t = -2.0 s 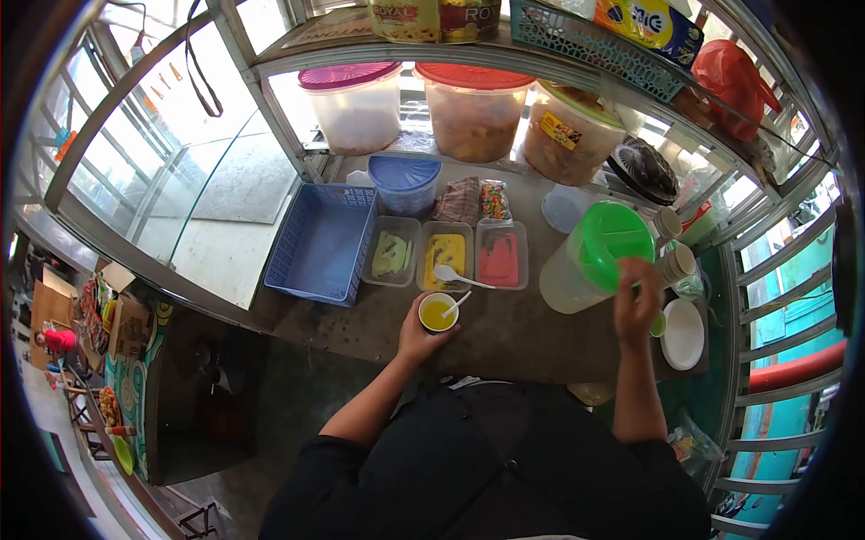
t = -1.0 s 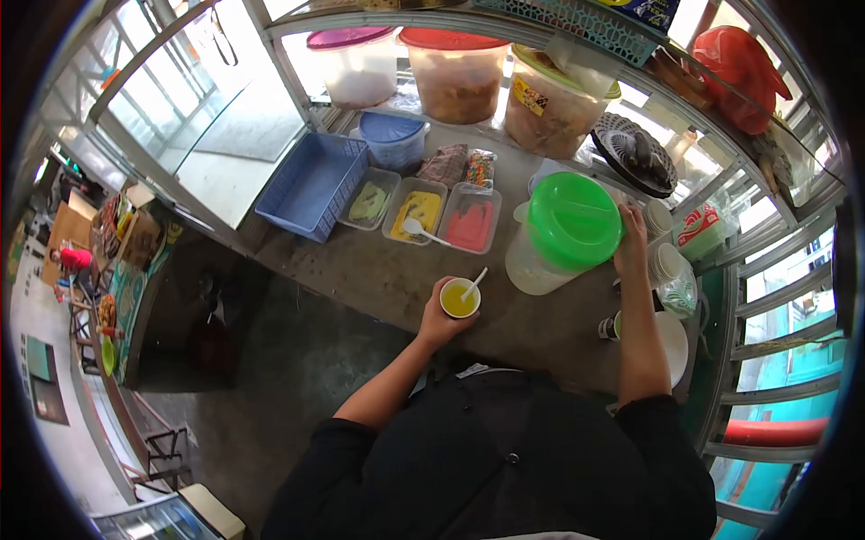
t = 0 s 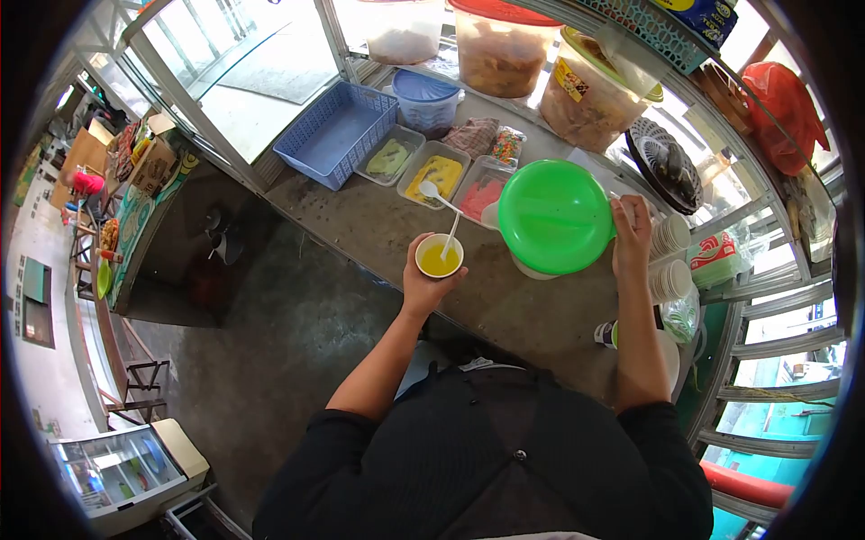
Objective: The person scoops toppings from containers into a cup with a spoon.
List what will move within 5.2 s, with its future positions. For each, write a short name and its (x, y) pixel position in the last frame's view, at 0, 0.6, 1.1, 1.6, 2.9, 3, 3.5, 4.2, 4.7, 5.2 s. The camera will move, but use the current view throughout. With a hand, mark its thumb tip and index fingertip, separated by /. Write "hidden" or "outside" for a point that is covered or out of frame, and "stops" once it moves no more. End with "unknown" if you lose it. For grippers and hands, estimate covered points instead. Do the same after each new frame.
paper cup with yellow liquid: (439, 256) (438, 251) (428, 254) (422, 258) stops
plastic pitcher with green lid: (554, 220) (530, 225) (513, 230) (502, 231) stops
left hand: (465, 271)/(433, 236) (462, 265)/(428, 228) (452, 268)/(419, 233) (448, 272)/(413, 238) stops
right hand: (614, 202)/(617, 204) (585, 200)/(594, 201) (563, 200)/(575, 201) (549, 198)/(562, 196) (547, 197)/(559, 195) (546, 196)/(558, 194) stops

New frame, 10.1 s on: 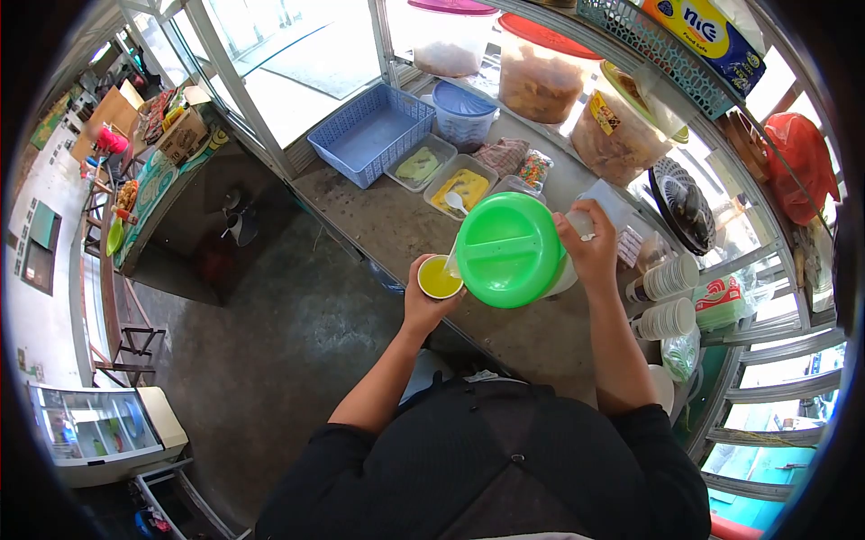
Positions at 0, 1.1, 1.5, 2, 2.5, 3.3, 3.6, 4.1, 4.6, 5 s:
paper cup with yellow liquid: (439, 277) (479, 278) (479, 271) (469, 253) stops
plastic pitcher with green lid: (514, 250) (592, 246) stops
white plastic spoon: (449, 262) (449, 262) (449, 262) (449, 262) (482, 241) (477, 233) (477, 241) (476, 243) (482, 246) (494, 245)
left hand: (465, 291)/(434, 257) (497, 294)/(479, 260) (493, 289)/(479, 253) (475, 275)/(474, 235) (457, 275)/(478, 240) stops
right hand: (556, 219)/(569, 216) (657, 240)/(652, 237) (648, 271)/(651, 268) (522, 267)/(522, 257) (484, 243)/(482, 243) (491, 244)/(488, 240) (487, 253)/(486, 249) (488, 253)/(486, 250) (495, 254)/(493, 253) (532, 259)/(526, 258)

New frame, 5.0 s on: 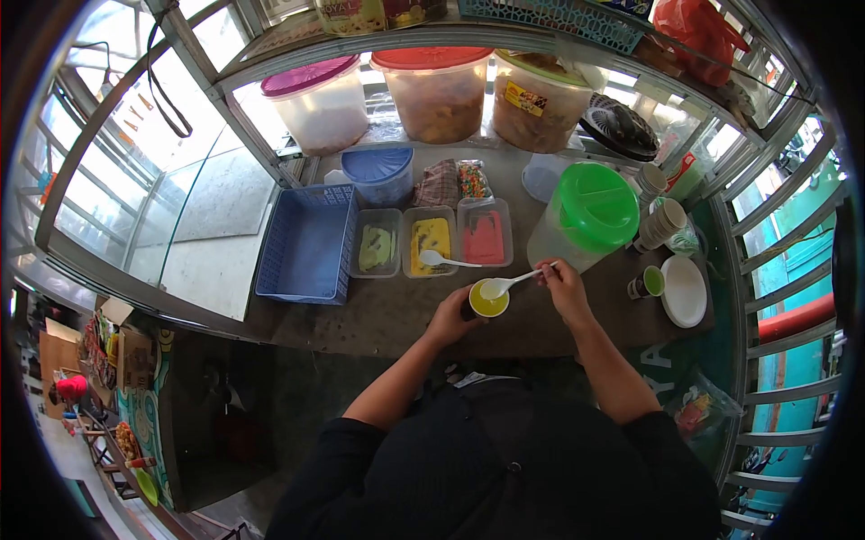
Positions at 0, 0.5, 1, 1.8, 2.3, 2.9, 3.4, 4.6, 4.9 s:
white plastic spoon: (514, 281) (510, 293) (516, 283) (509, 300) (513, 292) (505, 292) (514, 291) (494, 302) (494, 287)
right hand: (543, 265)/(536, 267) (518, 287)/(514, 286) (550, 275)/(541, 276) (519, 295)/(514, 293) (547, 282)/(538, 281) (517, 291)/(509, 291) (538, 279)/(528, 281) (505, 301)/(498, 296) (506, 261)/(498, 266)

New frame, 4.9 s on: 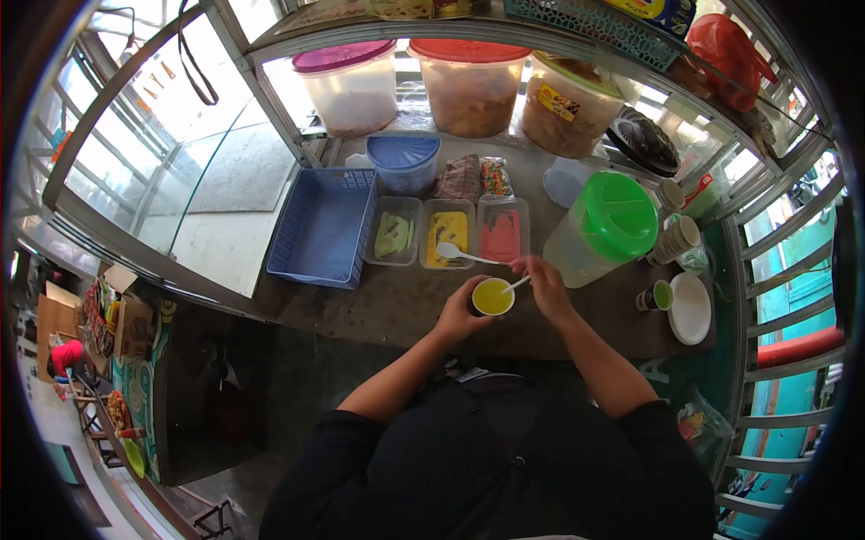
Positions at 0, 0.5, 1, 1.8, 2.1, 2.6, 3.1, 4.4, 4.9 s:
paper cup with yellow liquid: (492, 298) (448, 301) stops
white plastic spoon: (515, 285) (433, 276) stops
white plastic spoon: (462, 254) (458, 254) (460, 254) (461, 251) (475, 239) (480, 248) (483, 284) (457, 251) (450, 251)
left hand: (498, 318)/(489, 278) (457, 319)/(441, 281) stops
right hand: (525, 261)/(517, 265) (477, 259)/(486, 252) (481, 251)/(482, 247) (483, 254)/(484, 249) (497, 244)/(498, 239) (509, 254)/(509, 248) (513, 289)/(514, 282) (490, 249)/(493, 246) (462, 251)/(467, 240)

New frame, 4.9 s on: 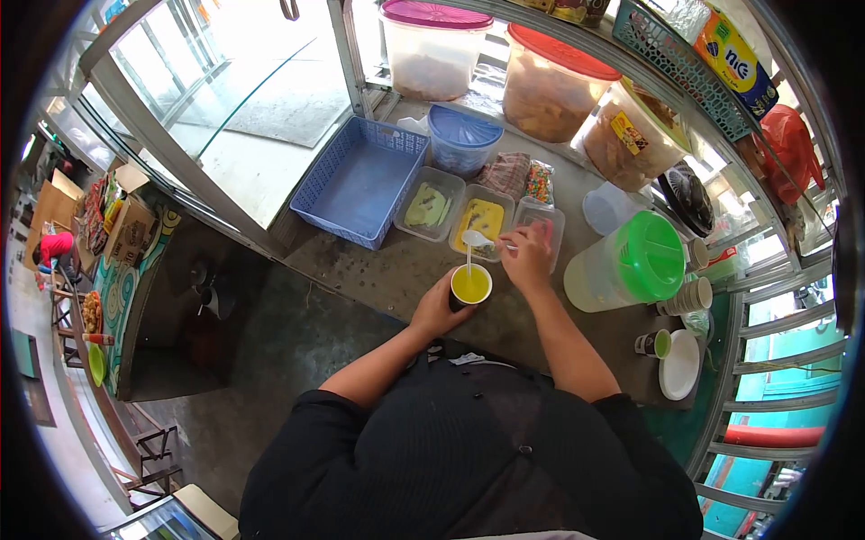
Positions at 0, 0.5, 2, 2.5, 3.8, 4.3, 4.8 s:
white plastic spoon: (469, 263) (479, 277) (478, 291) stops
right hand: (496, 243)/(504, 235) (479, 272)/(480, 273) (482, 287)/(476, 284) (488, 284)/(482, 279) (483, 283)/(477, 275) stops

